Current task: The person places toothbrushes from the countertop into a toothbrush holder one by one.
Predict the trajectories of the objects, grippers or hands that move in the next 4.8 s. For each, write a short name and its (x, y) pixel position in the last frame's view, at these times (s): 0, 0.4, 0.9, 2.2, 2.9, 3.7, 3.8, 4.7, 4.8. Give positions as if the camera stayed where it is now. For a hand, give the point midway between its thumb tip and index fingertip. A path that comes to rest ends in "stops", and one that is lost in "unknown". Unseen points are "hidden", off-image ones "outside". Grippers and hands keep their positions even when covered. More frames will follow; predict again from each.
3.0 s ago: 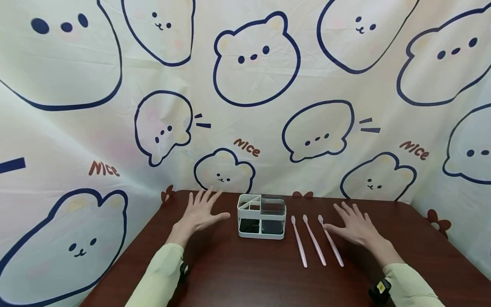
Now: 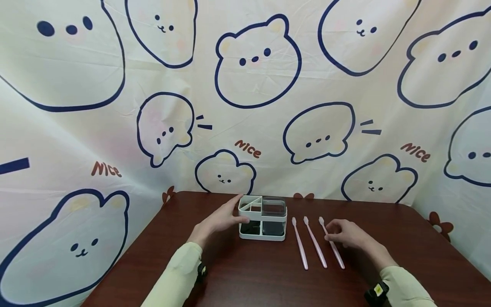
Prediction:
pink toothbrush: (332, 243) (332, 243) (332, 243) (329, 229) (324, 214) (313, 200) (312, 198) (304, 184) (302, 184)
right hand: (321, 234) (323, 238) (322, 241) (320, 225) (316, 210) (307, 198) (306, 196) (298, 180) (296, 179)

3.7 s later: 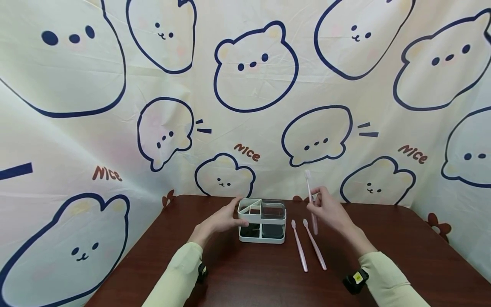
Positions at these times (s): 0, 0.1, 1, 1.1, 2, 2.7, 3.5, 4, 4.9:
pink toothbrush: (311, 202) (310, 200) (302, 186) (300, 186) (289, 183) (278, 182) (266, 183) (261, 189) (261, 202)
right hand: (305, 200) (304, 198) (296, 182) (294, 181) (284, 184) (272, 185) (258, 185) (254, 191) (254, 202)

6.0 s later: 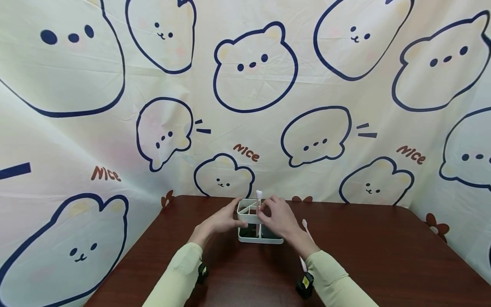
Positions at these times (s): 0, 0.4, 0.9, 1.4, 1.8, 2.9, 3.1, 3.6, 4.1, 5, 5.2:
pink toothbrush: (308, 230) (308, 230) (308, 230) (308, 230) (308, 230) (308, 230) (308, 230) (308, 230) (308, 230) (316, 247) (316, 248)
right hand: (255, 213) (261, 211) (269, 210) (277, 212) (286, 215) (296, 225) (297, 227) (302, 233) (304, 238) (305, 245) (305, 245)

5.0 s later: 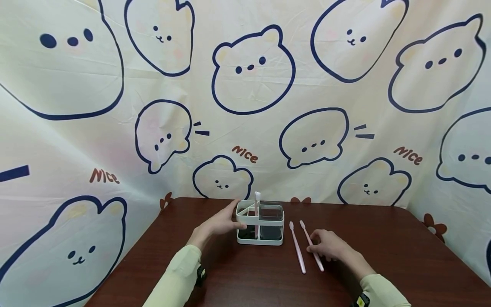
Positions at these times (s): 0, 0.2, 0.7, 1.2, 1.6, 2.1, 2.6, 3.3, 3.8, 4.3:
pink toothbrush: (312, 246) (312, 246) (311, 244) (310, 237) (308, 231) (305, 219) (302, 209) (296, 200) (291, 199) (284, 195)
right hand: (304, 246) (304, 246) (304, 244) (303, 236) (301, 229) (299, 218) (296, 211) (291, 202) (286, 201) (279, 197)

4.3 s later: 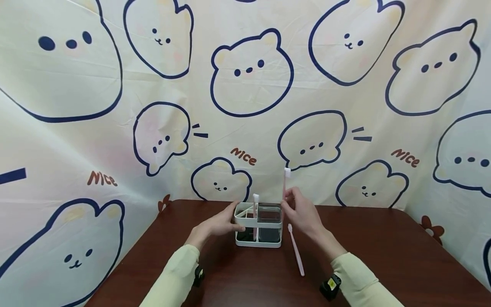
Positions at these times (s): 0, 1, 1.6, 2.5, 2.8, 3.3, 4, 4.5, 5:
pink toothbrush: (283, 197) (273, 190) (268, 193) (264, 192) (261, 195) (258, 206) (256, 213) (255, 216) (256, 217)
right hand: (278, 199) (265, 194) (261, 197) (256, 196) (253, 200) (250, 210) (250, 214) (251, 216) (257, 217)

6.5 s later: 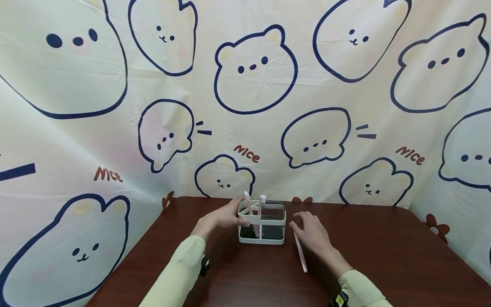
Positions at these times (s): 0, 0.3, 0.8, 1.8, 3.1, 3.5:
right hand: (287, 220) (288, 227) (288, 234) (290, 246) (291, 242) (292, 238)

